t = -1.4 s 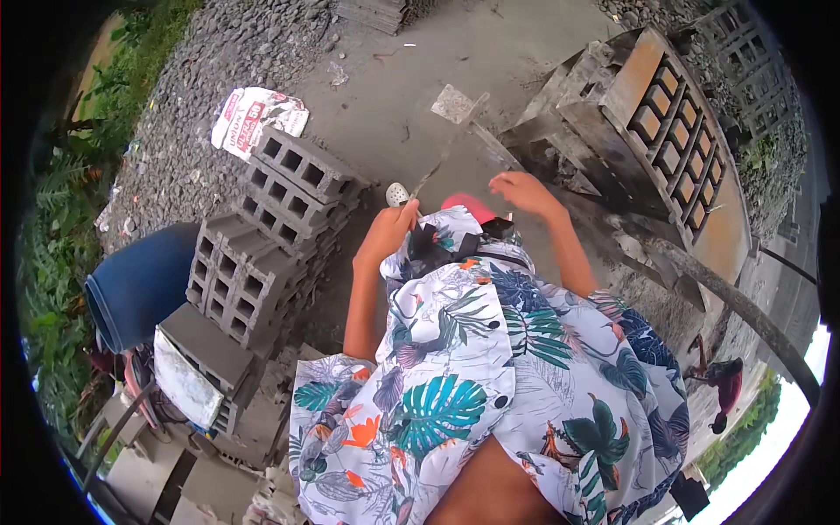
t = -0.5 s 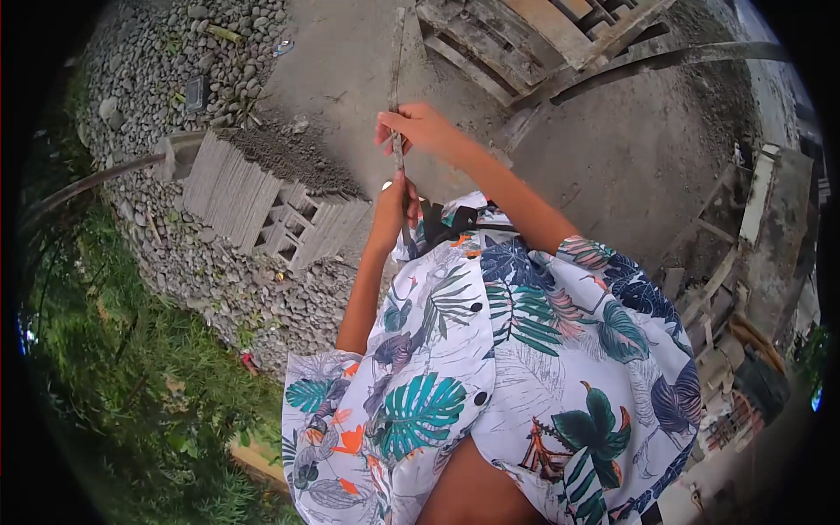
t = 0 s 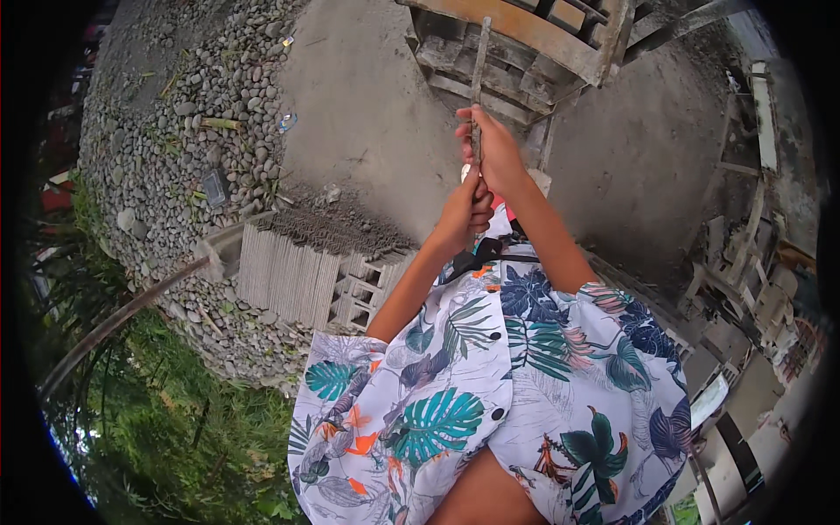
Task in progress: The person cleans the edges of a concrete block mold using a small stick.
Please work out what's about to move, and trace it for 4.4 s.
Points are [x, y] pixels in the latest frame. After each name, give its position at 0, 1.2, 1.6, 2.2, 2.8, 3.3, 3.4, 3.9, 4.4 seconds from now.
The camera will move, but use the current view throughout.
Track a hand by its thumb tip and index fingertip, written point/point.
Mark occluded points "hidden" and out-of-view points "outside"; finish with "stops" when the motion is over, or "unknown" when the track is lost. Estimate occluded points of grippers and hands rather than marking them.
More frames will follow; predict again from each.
thin cement-coated stick: [475, 115] [424, 6] [421, 20] [434, 12] [443, 14] [441, 6] [438, 10] [449, 6] [451, 13]
left hand: [471, 167]/[475, 197] [403, 44]/[398, 62] [414, 41]/[415, 51] [429, 38]/[441, 43] [440, 23]/[441, 34] [436, 13]/[435, 29] [435, 17]/[433, 32] [442, 9]/[437, 26] [444, 18]/[441, 37]
right hand: [477, 112]/[459, 120] [425, 10]/[412, 20] [415, 31]/[414, 43] [428, 14]/[428, 24] [445, 26]/[435, 43] [446, 26]/[434, 38] [443, 30]/[432, 42] [451, 29]/[442, 40] [454, 36]/[442, 47]

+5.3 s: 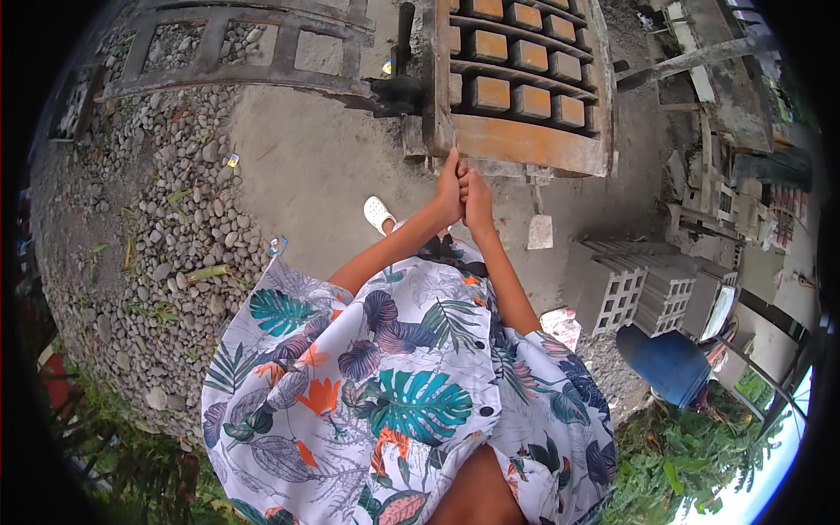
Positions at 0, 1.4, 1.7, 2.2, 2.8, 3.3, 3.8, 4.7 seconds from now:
thin cement-coated stick: [454, 139] [446, 126] [448, 104] [455, 120] [462, 115] [458, 121] [453, 132] [478, 154]
left hand: [454, 150]/[460, 175] [445, 129]/[451, 148] [446, 107]/[448, 127] [451, 129]/[453, 150] [456, 126]/[460, 145] [453, 130]/[456, 150] [451, 148]/[454, 170] [465, 177]/[474, 193]
right hand: [476, 171]/[459, 184] [463, 155]/[447, 169] [460, 132]/[451, 141] [458, 156]/[451, 164] [467, 151]/[463, 156] [463, 157]/[464, 161] [463, 175]/[460, 178] [475, 163]/[467, 164]

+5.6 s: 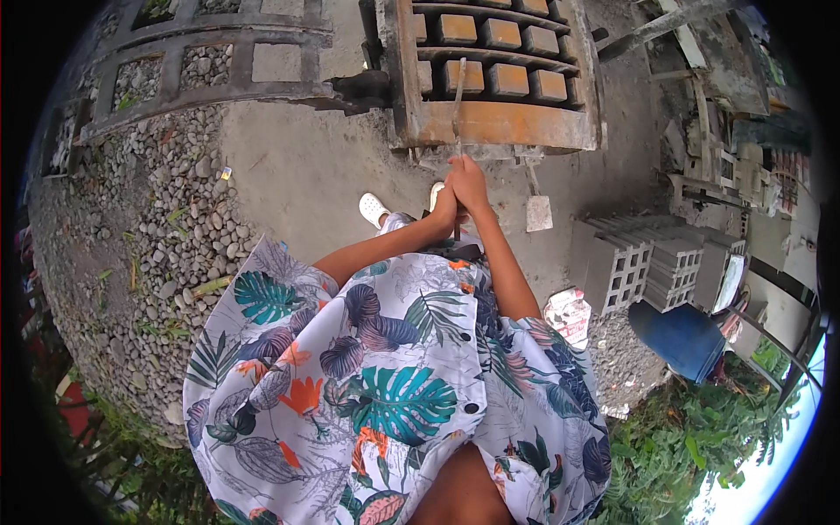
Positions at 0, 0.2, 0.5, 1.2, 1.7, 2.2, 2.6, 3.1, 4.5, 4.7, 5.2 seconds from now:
thin cement-coated stick: [459, 144] [466, 143] [460, 141] [466, 146] [469, 145] [461, 139] [465, 138] [466, 146] [471, 155] [468, 153] [437, 162]
left hand: [454, 170]/[462, 194] [454, 168]/[465, 191] [448, 168]/[461, 188] [461, 172]/[470, 196] [463, 171]/[465, 196] [459, 162]/[465, 189] [461, 167]/[467, 193] [464, 176]/[466, 203] [470, 186]/[467, 206] [462, 182]/[459, 205] [441, 188]/[448, 210]
right hand: [461, 157]/[454, 161] [463, 156]/[455, 160] [456, 154]/[449, 160] [465, 159]/[458, 164] [467, 157]/[464, 164] [458, 151]/[461, 158] [459, 155]/[462, 160] [465, 164]/[467, 169] [466, 167]/[468, 174] [464, 165]/[465, 174] [438, 177]/[446, 183]

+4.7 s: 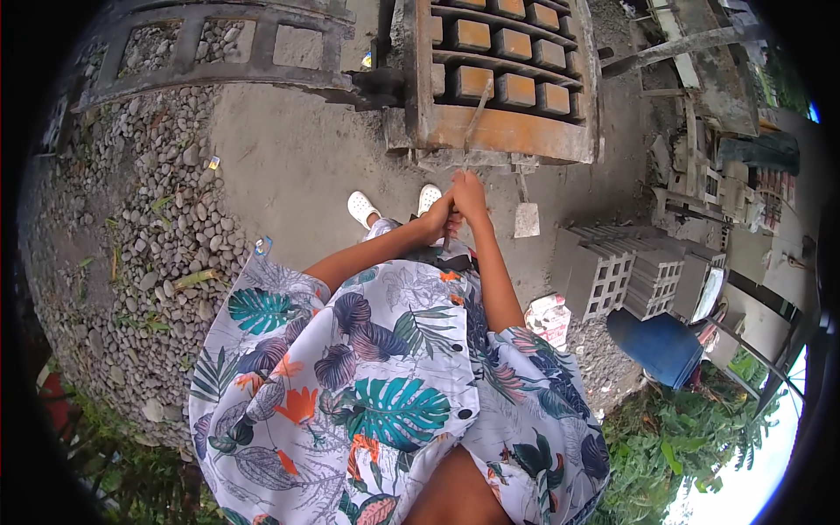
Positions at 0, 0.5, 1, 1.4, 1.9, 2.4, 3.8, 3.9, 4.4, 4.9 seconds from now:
thin cement-coated stick: [465, 159] [433, 166] [424, 171] [478, 169] [400, 149] [437, 148] [476, 169] [473, 166] [393, 160] [444, 170]
left hand: [456, 188]/[451, 210] [435, 192]/[441, 215] [426, 194]/[440, 210] [471, 186]/[475, 205] [403, 171]/[420, 189] [430, 166]/[444, 190] [465, 179]/[478, 198] [466, 183]/[476, 202] [392, 186]/[414, 193] [433, 186]/[453, 199]
right hand: [460, 171]/[458, 180] [433, 181]/[440, 188] [423, 182]/[426, 188] [473, 172]/[470, 179] [399, 162]/[404, 168] [436, 159]/[436, 165] [473, 173]/[470, 180] [473, 174]/[470, 181] [393, 171]/[397, 176] [442, 180]/[443, 187]

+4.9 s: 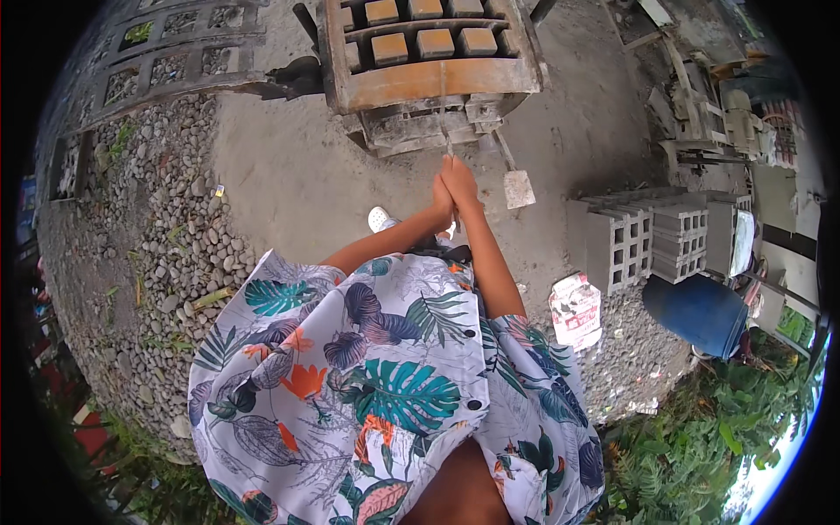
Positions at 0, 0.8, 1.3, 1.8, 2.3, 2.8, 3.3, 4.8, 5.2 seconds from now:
thin cement-coated stick: [449, 148] [395, 143] [474, 146] [407, 148] [474, 149] [415, 146] [486, 157] [494, 163] [490, 136]
left hand: [441, 167]/[463, 176] [401, 164]/[425, 164] [460, 163]/[480, 175] [406, 162]/[433, 162] [452, 173]/[465, 190] [413, 167]/[436, 176] [471, 172]/[486, 190] [502, 151]/[500, 159] [499, 143]/[496, 157]
right hand: [448, 158]/[451, 166] [403, 153]/[408, 160] [468, 153]/[466, 162] [412, 156]/[417, 164] [465, 155]/[457, 162] [411, 161]/[415, 167] [476, 165]/[468, 172] [496, 218]/[496, 207] [485, 205]/[488, 191]

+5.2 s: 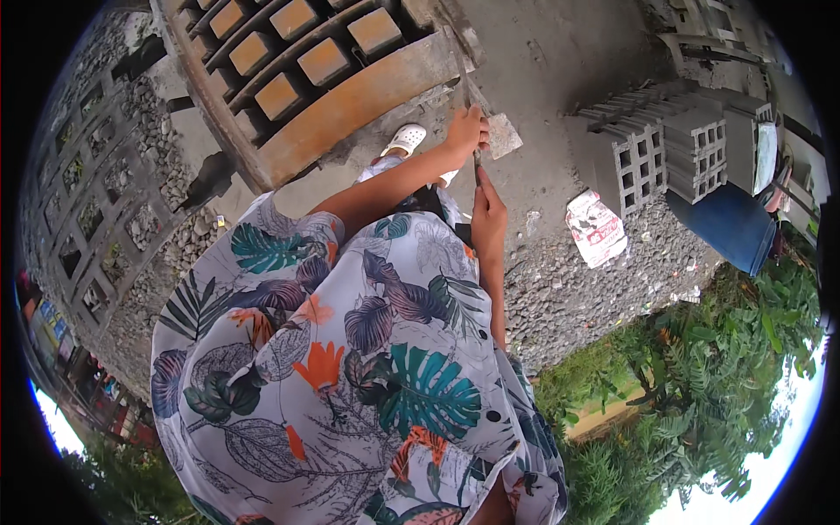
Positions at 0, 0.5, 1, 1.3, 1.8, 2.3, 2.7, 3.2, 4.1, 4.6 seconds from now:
thin cement-coated stick: [469, 109] [468, 100] [491, 141] [490, 158] [490, 174] [463, 102] [441, 49] [435, 52] [408, 10] outside
left hand: [481, 111]/[482, 127] [484, 102]/[490, 122] [501, 140]/[496, 153] [504, 162]/[494, 175] [494, 164]/[490, 175] [470, 88]/[475, 100] [445, 54]/[460, 70] [448, 62]/[449, 85] [416, 7]/[427, 33] outside
right hand: [483, 191]/[483, 172] [489, 186]/[489, 170] [498, 218]/[500, 200] [497, 238]/[499, 221] [484, 248]/[486, 230] [471, 160]/[472, 141] [448, 77]/[445, 62] [446, 84]/[443, 67] [435, 62]/[438, 43] [434, 96]/[428, 87]

